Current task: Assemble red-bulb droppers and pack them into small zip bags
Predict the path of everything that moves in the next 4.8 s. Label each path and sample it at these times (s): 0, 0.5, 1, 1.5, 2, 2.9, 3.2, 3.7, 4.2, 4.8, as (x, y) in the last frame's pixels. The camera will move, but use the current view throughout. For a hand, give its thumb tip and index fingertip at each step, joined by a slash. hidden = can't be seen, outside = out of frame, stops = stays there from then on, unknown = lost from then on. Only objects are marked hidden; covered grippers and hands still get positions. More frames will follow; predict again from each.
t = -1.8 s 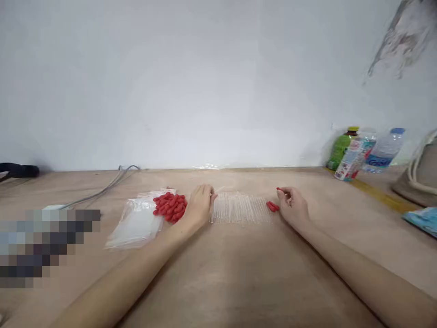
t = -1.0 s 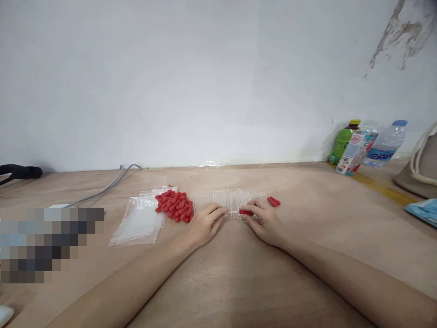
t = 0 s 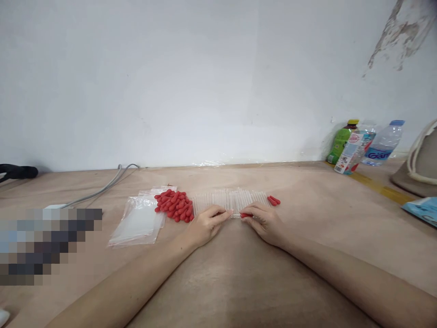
red rubber bulb: (246, 215) (247, 216) (246, 218) (246, 218) (246, 219) (281, 181) (276, 189) stops
clear glass dropper tube: (234, 216) (235, 217) (235, 218) (232, 217) (233, 218) (286, 197) (283, 201) hidden hidden hidden
left hand: (223, 220)/(236, 213) (225, 219)/(238, 213) (227, 220)/(240, 214) (225, 220)/(229, 216) (228, 221)/(232, 216) (222, 217)/(223, 208) (221, 216)/(223, 208) (215, 203)/(214, 200) (224, 194)/(217, 195) (223, 193)/(215, 196)
right hand: (247, 217)/(240, 217) (246, 218)/(243, 220) (244, 219)/(243, 220) (244, 220)/(242, 220) (242, 220)/(240, 220) (277, 186)/(278, 183) (279, 184)/(280, 185) (273, 196)/(277, 200) stops

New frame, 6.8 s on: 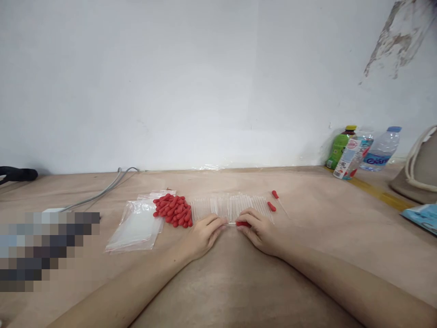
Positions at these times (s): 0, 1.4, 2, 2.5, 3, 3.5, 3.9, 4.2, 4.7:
red rubber bulb: (242, 223) (247, 226) (244, 227) (245, 217) (284, 177) (282, 194) stops
clear glass dropper tube: (229, 223) (230, 227) (231, 227) (232, 222) (289, 194) (289, 207) hidden hidden hidden
left hand: (222, 228)/(230, 224) (222, 230)/(226, 226) (225, 231)/(230, 228) (226, 231)/(231, 220) (222, 227)/(225, 218) (221, 228)/(226, 220) (222, 227)/(225, 220) (218, 217)/(220, 215) (234, 203)/(227, 203)
right hand: (242, 227)/(236, 226) (244, 229)/(241, 229) (241, 231)/(239, 231) (240, 221)/(235, 215) (281, 180)/(278, 175) (282, 190)/(281, 189) (281, 193)/(281, 194) (271, 204)/(275, 206) (271, 203)/(277, 208)

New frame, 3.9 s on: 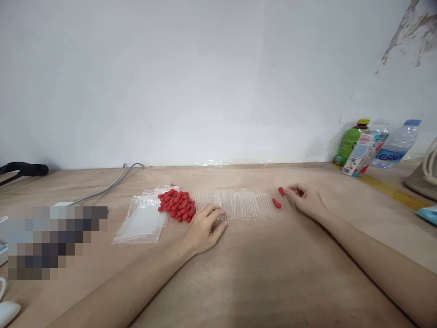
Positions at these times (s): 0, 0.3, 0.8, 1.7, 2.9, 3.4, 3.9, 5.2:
red rubber bulb: (277, 203) (277, 202) (276, 200) (259, 205) (249, 223) (251, 221) (249, 225) (294, 185)
clear glass dropper tube: hidden hidden (234, 206) (234, 215) (237, 222) (236, 221) (235, 225) (300, 201)
left hand: (225, 223)/(228, 216) (222, 213)/(224, 211) (238, 199)/(230, 199) (224, 220)/(229, 217) (221, 225)/(237, 221) (227, 225)/(232, 219) (230, 227)/(233, 226) (229, 223)/(232, 212)
right hand: (286, 190)/(286, 191) (276, 201)/(280, 202) (276, 200)/(282, 205) (259, 208)/(254, 203) (249, 226)/(243, 226) (248, 223)/(246, 224) (246, 228)/(243, 227) (292, 189)/(292, 186)

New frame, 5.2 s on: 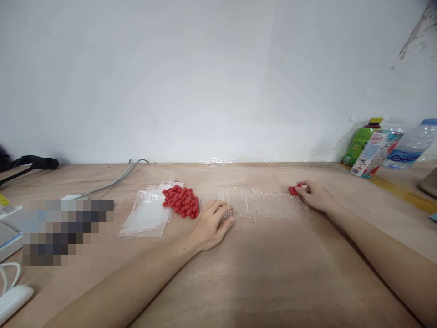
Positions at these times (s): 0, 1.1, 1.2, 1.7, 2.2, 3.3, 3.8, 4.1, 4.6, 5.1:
red rubber bulb: hidden hidden hidden hidden (189, 192) (238, 222) (234, 216) (233, 216) (234, 223) (235, 228)
clear glass dropper tube: hidden hidden hidden hidden (276, 193) (253, 217) (249, 219) (246, 218) (245, 223) (246, 227)
left hand: (232, 220)/(235, 209) (221, 211)/(222, 207) (221, 209)/(222, 206) (218, 189)/(214, 188) (196, 194)/(186, 193) (237, 224)/(240, 223) (234, 220)/(236, 218) (236, 220)/(238, 216) (236, 223)/(240, 224) (239, 231)/(241, 230)
right hand: (297, 188)/(297, 186) (291, 200)/(305, 204) (290, 204)/(305, 207) (288, 204)/(301, 206) (274, 194)/(279, 200) (261, 222)/(254, 218) (256, 225)/(250, 222) (253, 225)/(248, 223) (254, 228)/(245, 227) (254, 228)/(247, 229)

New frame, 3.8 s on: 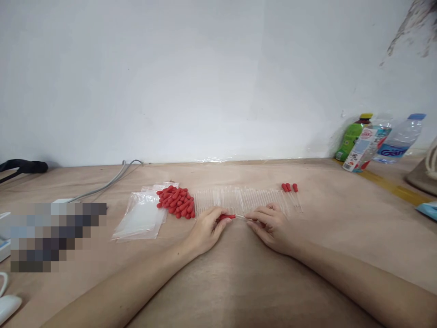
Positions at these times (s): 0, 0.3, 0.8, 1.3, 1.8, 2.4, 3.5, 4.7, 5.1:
red rubber bulb: (228, 216) (227, 216) (228, 222) (229, 227) (228, 226) (291, 178) (293, 185) stops
red rubber bulb: hidden hidden hidden hidden hidden hidden hidden (183, 201) (211, 201)
clear glass dropper tube: (244, 218) (241, 217) (240, 222) (241, 226) (239, 226) (297, 194) hidden hidden hidden
left hand: (229, 219)/(232, 217) (231, 219)/(233, 215) (231, 222)/(235, 223) (234, 230)/(237, 228) (234, 229)/(237, 227) (228, 226)/(233, 221) (228, 227)/(231, 226) (181, 205)/(178, 214) (205, 202)/(204, 207)
right hand: (251, 223)/(245, 220) (248, 224)/(243, 221) (249, 226)/(240, 225) (249, 226)/(242, 228) (244, 227)/(235, 228) (293, 187)/(302, 195) (285, 199)/(292, 208) (270, 206)/(264, 201) (269, 207)/(263, 203)

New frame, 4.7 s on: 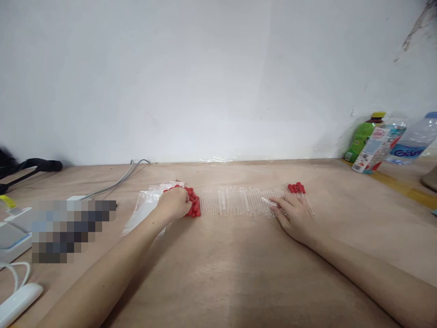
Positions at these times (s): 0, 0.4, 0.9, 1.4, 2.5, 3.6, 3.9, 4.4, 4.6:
red rubber bulb: (188, 200) (216, 201) (231, 221) (233, 216) (234, 226) (250, 199) (289, 182) (283, 187) (284, 187)
clear glass dropper tube: (270, 202) (270, 203) (254, 216) (248, 219) (247, 227) (264, 206) (297, 194) (290, 199) (290, 199)
left hand: (187, 204)/(184, 213) (210, 201)/(209, 206) (234, 222)/(237, 223) (235, 219)/(238, 219) (241, 229)/(241, 231) (232, 223)/(231, 203) (233, 227)/(237, 214) (234, 228)/(237, 222) (235, 229)/(238, 223)
right hand: (275, 206)/(269, 202) (274, 207)/(268, 204) (262, 221)/(255, 218) (257, 225)/(249, 222) (254, 228)/(250, 231) (266, 206)/(264, 212) (290, 187)/(299, 197) (287, 192)/(295, 203) (286, 195)/(294, 205)

